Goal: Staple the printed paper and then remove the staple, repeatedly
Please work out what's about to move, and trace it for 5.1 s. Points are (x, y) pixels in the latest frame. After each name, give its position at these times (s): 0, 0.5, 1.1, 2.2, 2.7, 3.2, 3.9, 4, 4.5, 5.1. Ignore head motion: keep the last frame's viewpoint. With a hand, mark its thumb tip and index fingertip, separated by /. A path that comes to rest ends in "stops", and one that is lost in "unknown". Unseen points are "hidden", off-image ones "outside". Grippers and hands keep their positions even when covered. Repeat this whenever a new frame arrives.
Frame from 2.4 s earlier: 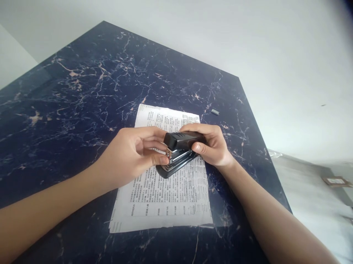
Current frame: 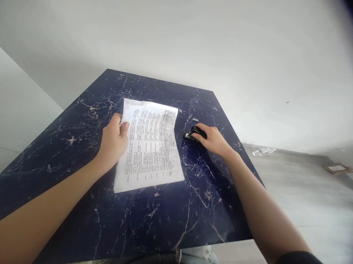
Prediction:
black stapler: (195, 135) (186, 148) (182, 149) (190, 149) (186, 152) (178, 159) (169, 162) (168, 163) (171, 159) (195, 149)
printed paper sheets: (150, 145) (135, 142) (135, 140) (141, 139) (145, 140) (140, 138) (140, 137) (140, 138) (142, 141) (144, 148)
left hand: (129, 125)/(128, 124) (113, 115)/(113, 114) (119, 124)/(102, 115) (134, 126)/(131, 106) (140, 134)/(142, 116) (142, 131)/(141, 116) (141, 131)/(141, 115) (141, 131)/(141, 115) (139, 133)/(139, 116) (142, 140)/(146, 128)
right hand: (194, 134)/(193, 133) (185, 150)/(181, 146) (180, 152)/(176, 148) (181, 156)/(174, 149) (180, 158)/(177, 152) (172, 168)/(168, 161) (168, 151)/(172, 160) (167, 153)/(171, 160) (167, 154)/(173, 160) (193, 154)/(190, 151)

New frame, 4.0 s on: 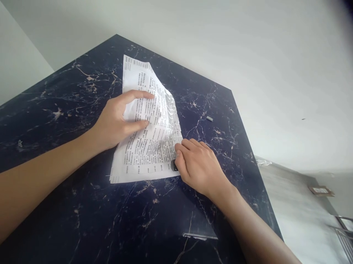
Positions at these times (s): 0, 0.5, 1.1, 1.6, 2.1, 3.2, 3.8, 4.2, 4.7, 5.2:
black stapler: (175, 165) (183, 163) (211, 155) (166, 143) (176, 145) (176, 133) (185, 132) (180, 140) (176, 140) (181, 141)
printed paper sheets: (148, 128) (149, 132) (149, 140) (164, 163) (167, 165) stops
small strip of staples: hidden hidden hidden hidden hidden hidden (149, 115) (166, 150) (157, 135) (169, 159)
left hand: (150, 119)/(154, 98) (146, 120)/(150, 99) (147, 130)/(154, 116) (140, 122)/(151, 121) (142, 101)/(155, 107) (153, 112)/(165, 116) (160, 123)/(162, 116) (172, 160)/(162, 148) (161, 125)/(160, 123) (170, 165)/(161, 148)
right hand: (177, 152)/(179, 161) (181, 156)/(183, 163) (208, 160)/(205, 155) (167, 150)/(160, 133) (198, 144)/(182, 131) (187, 147)/(173, 140) (185, 140)/(186, 131) (178, 147)/(178, 140) (177, 147)/(177, 139) (178, 160)/(167, 154)

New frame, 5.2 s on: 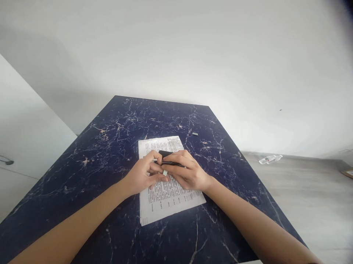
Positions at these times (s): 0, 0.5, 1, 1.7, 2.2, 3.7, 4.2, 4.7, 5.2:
small strip of staples: (165, 173) (166, 172) (161, 162) (148, 147) (141, 140) (140, 141) (155, 156) (148, 158) (155, 158)
left hand: (167, 177)/(159, 167) (164, 172)/(162, 167) (160, 163)/(163, 161) (150, 150)/(151, 144) (141, 141)/(143, 138) (140, 142)/(144, 135) (155, 157)/(158, 157) (148, 149)/(155, 148) (152, 154)/(155, 155)
right hand: (172, 173)/(162, 169) (170, 176)/(165, 172) (170, 168)/(167, 157) (172, 160)/(170, 154) stops

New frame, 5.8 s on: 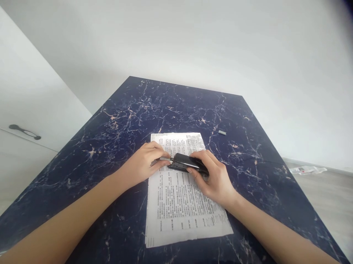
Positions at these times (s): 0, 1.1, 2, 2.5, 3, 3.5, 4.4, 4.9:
black stapler: (188, 164) (188, 163) (186, 170) (190, 159) (197, 167) (198, 171) (197, 170) (193, 164)
left hand: (169, 161)/(170, 159) (160, 163)/(168, 156) (176, 176)/(176, 168) (170, 167)/(173, 164) (180, 172)/(183, 175) (181, 170)/(179, 169) (179, 168)/(181, 169) (176, 159)/(174, 159)
right hand: (193, 168)/(190, 161) (193, 167)/(191, 161) (190, 176)/(187, 167) (198, 163)/(195, 153) (206, 158)/(200, 155) (203, 159)/(198, 155) (201, 160)/(196, 155) (198, 164)/(197, 156)

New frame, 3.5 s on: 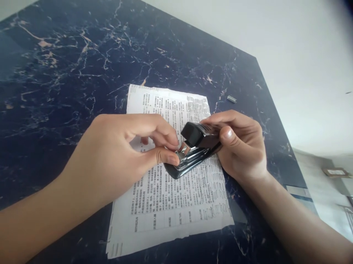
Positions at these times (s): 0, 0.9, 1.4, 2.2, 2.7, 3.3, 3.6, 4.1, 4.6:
black stapler: (194, 148) (193, 147) (188, 138) (303, 194) (81, 119) stops
left hand: (174, 147)/(170, 146) (171, 144)/(174, 146) (167, 128)/(163, 129) (127, 76)/(129, 95) (65, 31)/(79, 63) unknown
right hand: (221, 130)/(208, 122) (215, 131)/(204, 123) (207, 137)/(205, 125) (271, 191)/(260, 168) (212, 116)/(214, 90) (18, 57)/(57, 31) (24, 81)/(2, 51) (153, 116)/(135, 95) (274, 47)/(215, 76)

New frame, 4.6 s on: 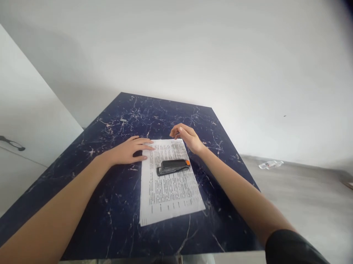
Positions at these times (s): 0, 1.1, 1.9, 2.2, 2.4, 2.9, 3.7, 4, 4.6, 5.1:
black stapler: (173, 167) (165, 144) (167, 145) (164, 144) (163, 144) (162, 146) (158, 142) (158, 142) (162, 143) (162, 141)
left hand: (147, 158)/(155, 150) (153, 159)/(157, 143) (154, 154)/(155, 142) (153, 153)/(156, 140) (154, 153)/(155, 140) (152, 152)/(153, 139) (151, 139)/(155, 137) (150, 140)/(153, 139) (148, 145)/(154, 144) (154, 154)/(150, 157)
right hand: (179, 128)/(172, 132) (166, 145)/(163, 139) (178, 141)/(168, 138) (165, 148)/(163, 142) (167, 144)/(164, 138) (175, 136)/(167, 137) (166, 148)/(157, 147) (166, 149)/(157, 147) (165, 145)/(164, 136) (161, 154)/(154, 155)

